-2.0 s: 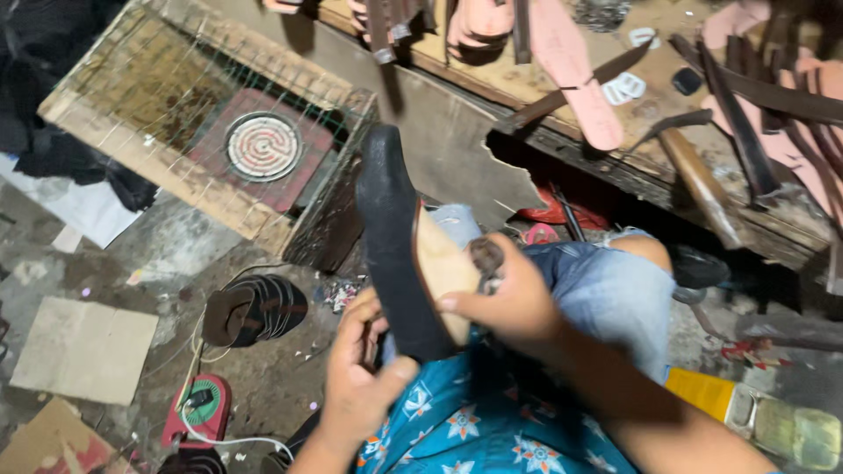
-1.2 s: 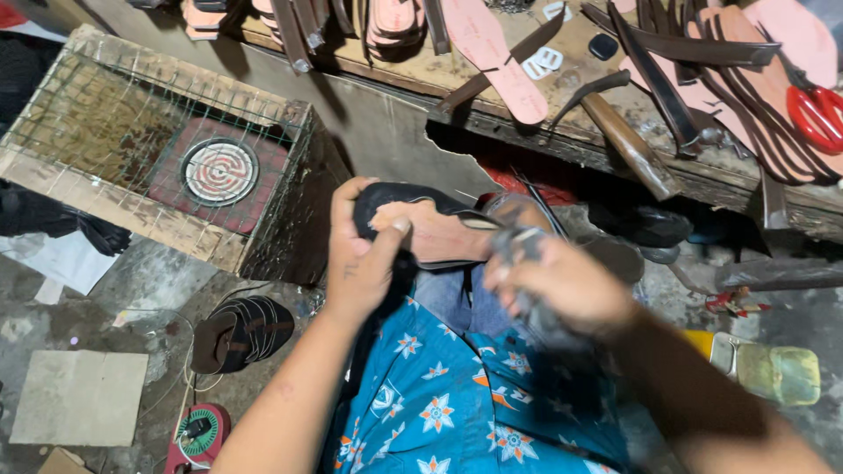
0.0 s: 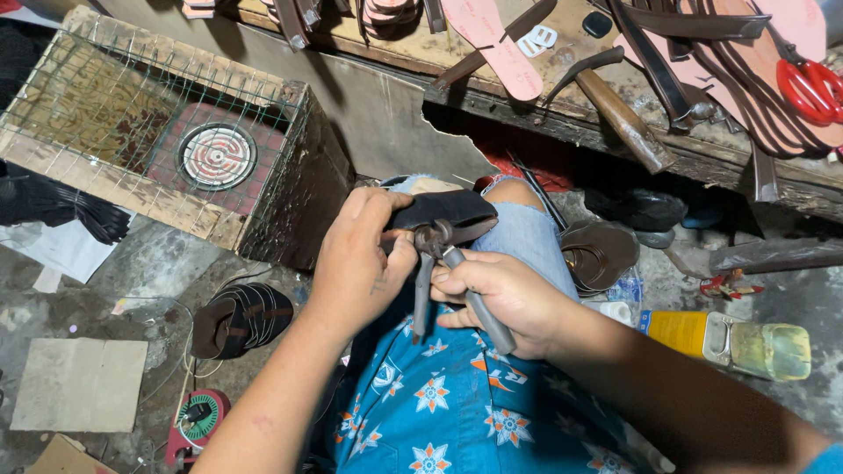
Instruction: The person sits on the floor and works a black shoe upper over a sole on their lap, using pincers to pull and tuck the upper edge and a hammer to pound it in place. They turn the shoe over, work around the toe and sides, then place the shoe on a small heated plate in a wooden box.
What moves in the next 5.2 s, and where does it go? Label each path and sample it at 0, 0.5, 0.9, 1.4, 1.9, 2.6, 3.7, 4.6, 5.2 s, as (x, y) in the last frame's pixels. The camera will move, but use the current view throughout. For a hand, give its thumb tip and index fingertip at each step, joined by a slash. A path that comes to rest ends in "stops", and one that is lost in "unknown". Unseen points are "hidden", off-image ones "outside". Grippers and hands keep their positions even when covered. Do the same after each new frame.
black shoe on a last with pink insole: (441, 213) (440, 216) (442, 207) (442, 216) (444, 231) (444, 228) (454, 229) (456, 219) (458, 222)
metal pincers: (448, 279) (440, 272) (430, 253) (440, 270) (445, 285) (438, 280) (449, 283) (443, 272) (450, 286)
left hand: (405, 235)/(404, 201) (394, 251)/(394, 221) (388, 238)/(399, 210) (408, 263)/(412, 225) (409, 268)/(404, 235) (397, 265)/(404, 236) (417, 278)/(411, 243) (420, 258)/(413, 226) (429, 276)/(421, 232)
right hand: (438, 277)/(429, 277) (435, 303)/(417, 276) (421, 274)/(413, 241) (445, 303)/(438, 247) (450, 301)/(449, 268) (452, 308)/(444, 278) (473, 300)/(459, 271) (460, 308)/(461, 283) (465, 302)/(467, 282)

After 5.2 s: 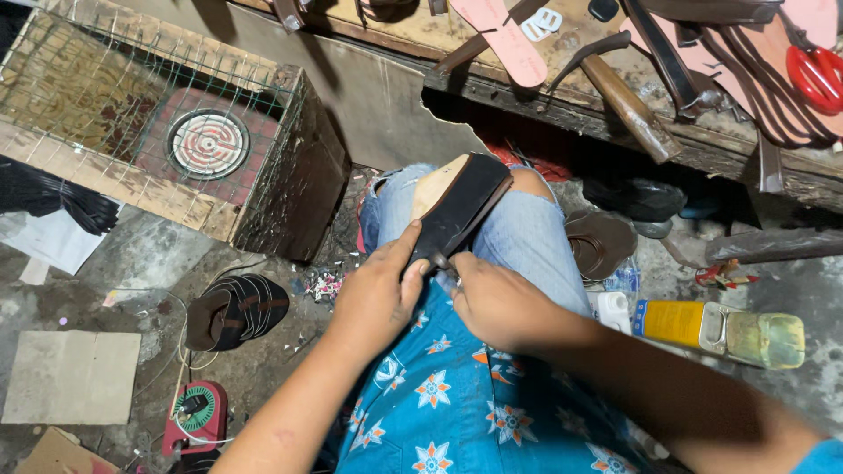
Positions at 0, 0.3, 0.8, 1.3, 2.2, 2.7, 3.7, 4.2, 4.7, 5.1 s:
metal pincers: (445, 276) (437, 268) (445, 272) (440, 265) (447, 260) (439, 262) (540, 289) stops
hammer with wooden handle: (622, 100) (622, 100) (622, 100) (622, 100) (622, 100) (622, 100) (625, 72) (585, 205) (658, 136) (610, 113)
left hand: (423, 266)/(415, 221) (410, 259)/(409, 221) (417, 251)/(414, 209) (421, 253)/(416, 209) (418, 244)/(416, 206) (429, 240)/(405, 219) (414, 130)/(429, 135) (453, 104)/(496, 151) (456, 101)/(491, 145) (460, 111)/(489, 153)
right hand: (460, 293)/(463, 273) (449, 301)/(457, 281) (461, 291)/(451, 267) (455, 299)/(460, 284) (450, 276)/(458, 260) (459, 296)/(462, 271) (622, 110)/(644, 81) (570, 238)/(576, 240) (566, 177)/(572, 163) (539, 161)/(562, 154)

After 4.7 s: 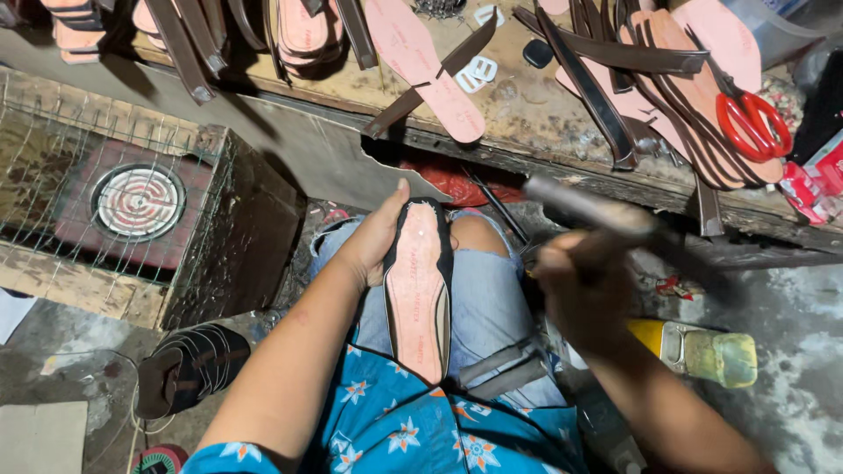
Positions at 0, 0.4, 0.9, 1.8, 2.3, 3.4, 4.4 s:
black shoe on a last with pink insole: (419, 290) (421, 296) (422, 300) (419, 303) (420, 307) (412, 332) (360, 347)
hammer with wooden handle: (599, 244) (551, 219) (493, 224) (537, 141) (466, 242) (581, 353) (492, 322)
left hand: (403, 184)/(444, 225) (409, 191)/(443, 231) (408, 192)/(445, 230) (393, 185)/(446, 233) (394, 192)/(446, 232) (431, 345)/(437, 305) (377, 358)/(365, 307)
right hand: (518, 263)/(523, 248) (490, 251)/(513, 238) (493, 257)/(509, 250) (500, 195)/(508, 192) (472, 273)/(481, 255) (556, 361)/(558, 315) (486, 342)/(481, 288)

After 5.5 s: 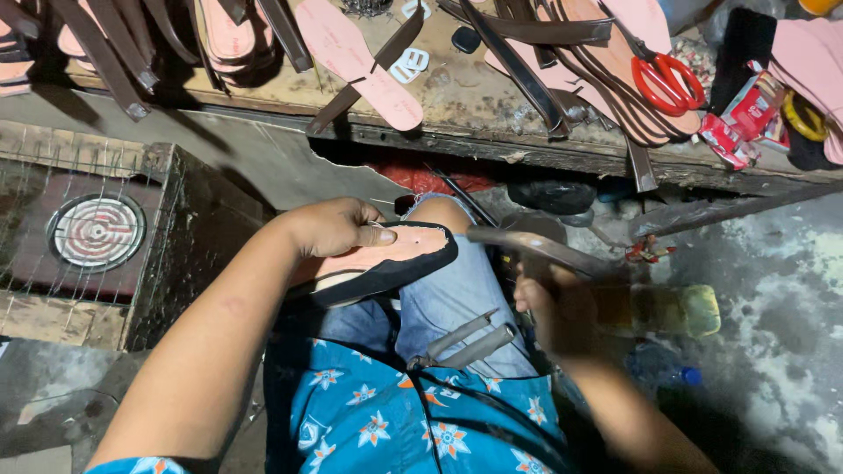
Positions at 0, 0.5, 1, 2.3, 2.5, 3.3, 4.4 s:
black shoe on a last with pink insole: (371, 263) (379, 255) (377, 270) (299, 328) (287, 345) (252, 318) (223, 326)
hammer with wooden handle: (537, 267) (536, 255) (512, 263) (418, 311) (396, 344) (343, 359) (346, 295)
left hand: (392, 241)/(383, 246) (403, 239)/(395, 239) (401, 253)/(394, 239) (316, 345)/(312, 290) (311, 353)/(306, 305) (270, 312)/(231, 261) (209, 316)/(196, 275)
right hand: (530, 283)/(521, 273) (510, 265)/(514, 252) (495, 276)/(501, 260) (453, 329)/(452, 263) (447, 360)/(437, 307) (372, 351)/(369, 296) (364, 316)/(361, 259)

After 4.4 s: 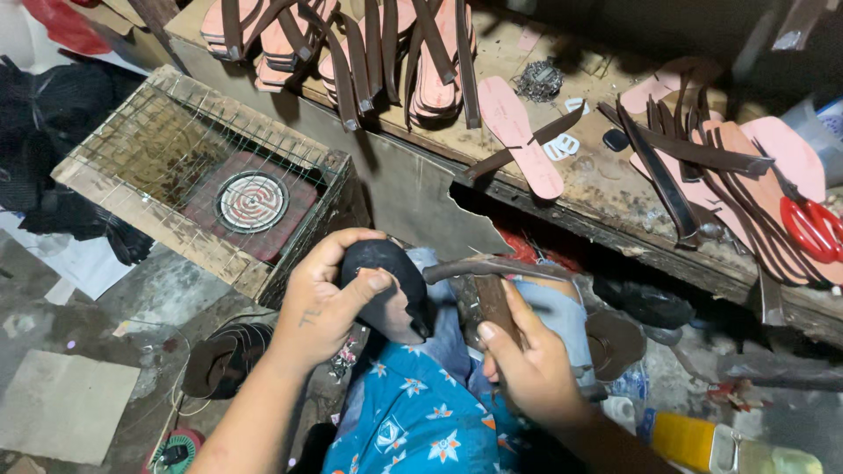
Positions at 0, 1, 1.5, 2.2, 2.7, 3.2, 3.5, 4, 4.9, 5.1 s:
black shoe on a last with pink insole: (389, 290) (383, 258) (507, 293) (478, 349) (491, 354) (495, 337) (478, 333) (472, 337) (424, 258) (431, 262)
metal pincers: (586, 394) (586, 394) (586, 394) hidden hidden hidden hidden hidden (532, 385) (559, 366)
hammer with wooden handle: (495, 300) (625, 210) (643, 222) stops
left hand: (385, 277)/(381, 243) (350, 217)/(353, 205) (428, 330)/(443, 299) (493, 386)/(478, 272) (505, 386)/(503, 276) (510, 393)/(493, 271) (488, 383)/(485, 267) (495, 373)/(486, 279) (427, 230)/(413, 163) (439, 238)/(426, 164)
right hand: (479, 331)/(486, 281) (581, 239)/(602, 211) (567, 280)/(573, 221) (513, 373)/(509, 321) (532, 345)/(533, 335) (551, 361)/(547, 334) (508, 389)/(507, 357) (501, 374)/(503, 356) (546, 417)/(542, 372) (579, 393)/(559, 356)

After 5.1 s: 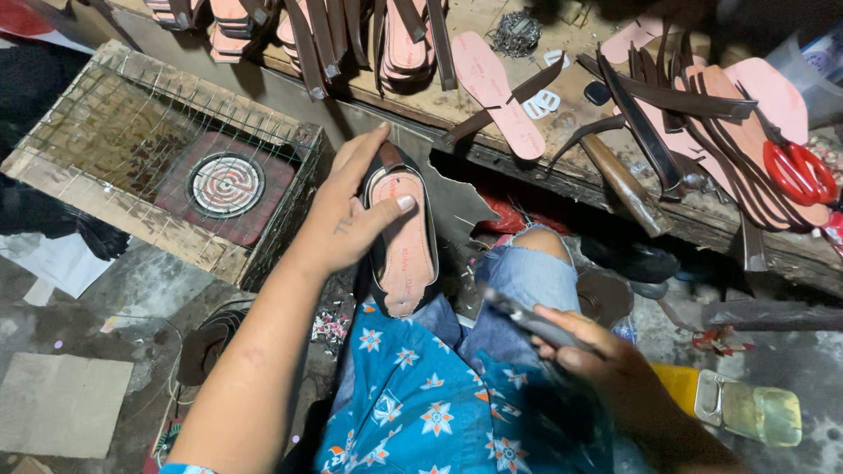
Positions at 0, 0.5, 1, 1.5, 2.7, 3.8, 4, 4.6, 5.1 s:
black shoe on a last with pink insole: (399, 230) (472, 256) (507, 300) (501, 317) (451, 219) (434, 259) (436, 257) (427, 262) (427, 258)
metal pincers: (537, 325) (554, 341) (582, 369) (602, 396) (473, 223) (492, 239) (505, 225) (482, 339) (479, 343)
left hand: (406, 204)/(386, 127) (488, 290)/(491, 207) (521, 329)/(538, 264) (542, 361)/(574, 314) (462, 216)/(464, 150) (451, 254)/(449, 202) (450, 252)/(449, 199) (442, 280)/(450, 227) (443, 280)/(449, 226)
right hand: (557, 350)/(539, 316) (559, 396)/(544, 350) (595, 422)/(563, 355) (627, 451)/(588, 391) (466, 237)/(485, 216) (468, 239)/(501, 207) (488, 247)/(499, 218) (493, 332)/(460, 340) (495, 338)/(455, 339)

